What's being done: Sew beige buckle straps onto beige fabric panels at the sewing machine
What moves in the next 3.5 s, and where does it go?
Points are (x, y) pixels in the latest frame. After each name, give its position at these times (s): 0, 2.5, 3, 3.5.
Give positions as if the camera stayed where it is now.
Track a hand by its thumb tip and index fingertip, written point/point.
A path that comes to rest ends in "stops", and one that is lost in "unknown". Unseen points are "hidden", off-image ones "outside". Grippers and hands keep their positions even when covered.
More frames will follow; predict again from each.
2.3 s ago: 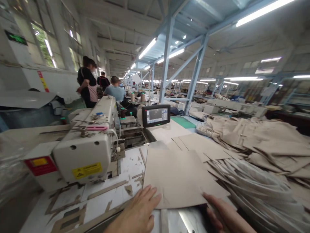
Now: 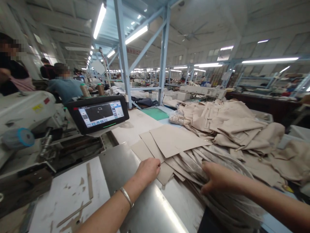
beige fabric panel with handles: (175, 139) (175, 139) (179, 125) (175, 132)
stack of beige fabric panels: (162, 155) (165, 144) (168, 133) (162, 145)
left hand: (158, 167)/(160, 169) (161, 144)/(163, 143) (158, 131)/(156, 134) (156, 147)/(159, 145)
right hand: (206, 187)/(203, 175) (196, 160)/(198, 157) unknown

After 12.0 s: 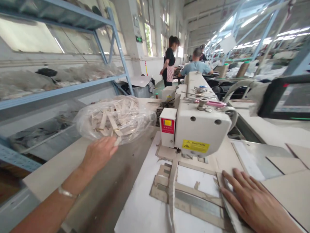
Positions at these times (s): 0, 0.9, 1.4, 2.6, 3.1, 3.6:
beige fabric panel with handles: (199, 159) (208, 158) (208, 158) (205, 153) (201, 158) (196, 157)
beige buckle strap: (116, 135) (182, 203) (195, 190) (198, 191) (198, 196) (191, 197)
left hand: (115, 144)/(114, 146) (179, 190)/(186, 177) (192, 183)/(205, 173) (190, 176)/(200, 170) (189, 178)/(197, 171) (183, 181)/(193, 171)
right hand: (224, 192)/(222, 178) outside/(185, 229) unknown

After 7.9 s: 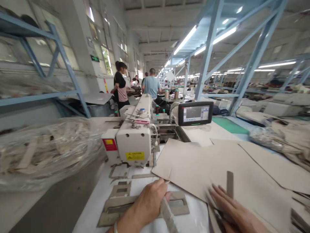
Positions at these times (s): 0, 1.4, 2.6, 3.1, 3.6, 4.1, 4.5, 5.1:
beige fabric panel with handles: (189, 167) (153, 163) (152, 164) stops
beige buckle strap: (230, 188) (230, 188) (230, 188) (230, 188) (230, 188) (230, 188) (230, 188) (181, 179)
left hand: (165, 194)/(164, 199) (128, 191)/(129, 199) (115, 190)/(127, 174) (120, 185)/(121, 174) (119, 185)/(125, 180) (116, 188)/(131, 175) (117, 189)/(130, 177) (115, 188)/(129, 176)
right hand: (218, 218)/(204, 192) (173, 178)/(169, 172) (175, 186)/(172, 174) (173, 184)/(166, 179) unknown

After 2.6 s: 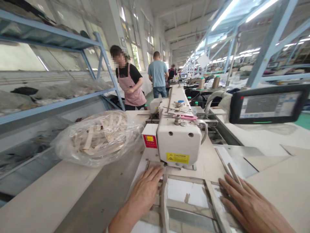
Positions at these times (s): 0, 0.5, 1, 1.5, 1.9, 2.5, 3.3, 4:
beige buckle strap: (234, 176) (234, 176) (234, 176) (234, 176) (234, 176) (248, 200) (200, 217) (196, 214)
left hand: (152, 185)/(163, 171) (156, 180)/(156, 169) (156, 180)/(161, 176) (153, 183)/(166, 173) (154, 184)/(165, 174) (152, 182)/(164, 173) (205, 213)/(206, 209) (188, 214)/(195, 209)
right hand: (225, 202)/(219, 184) (225, 201)/(212, 190) unknown

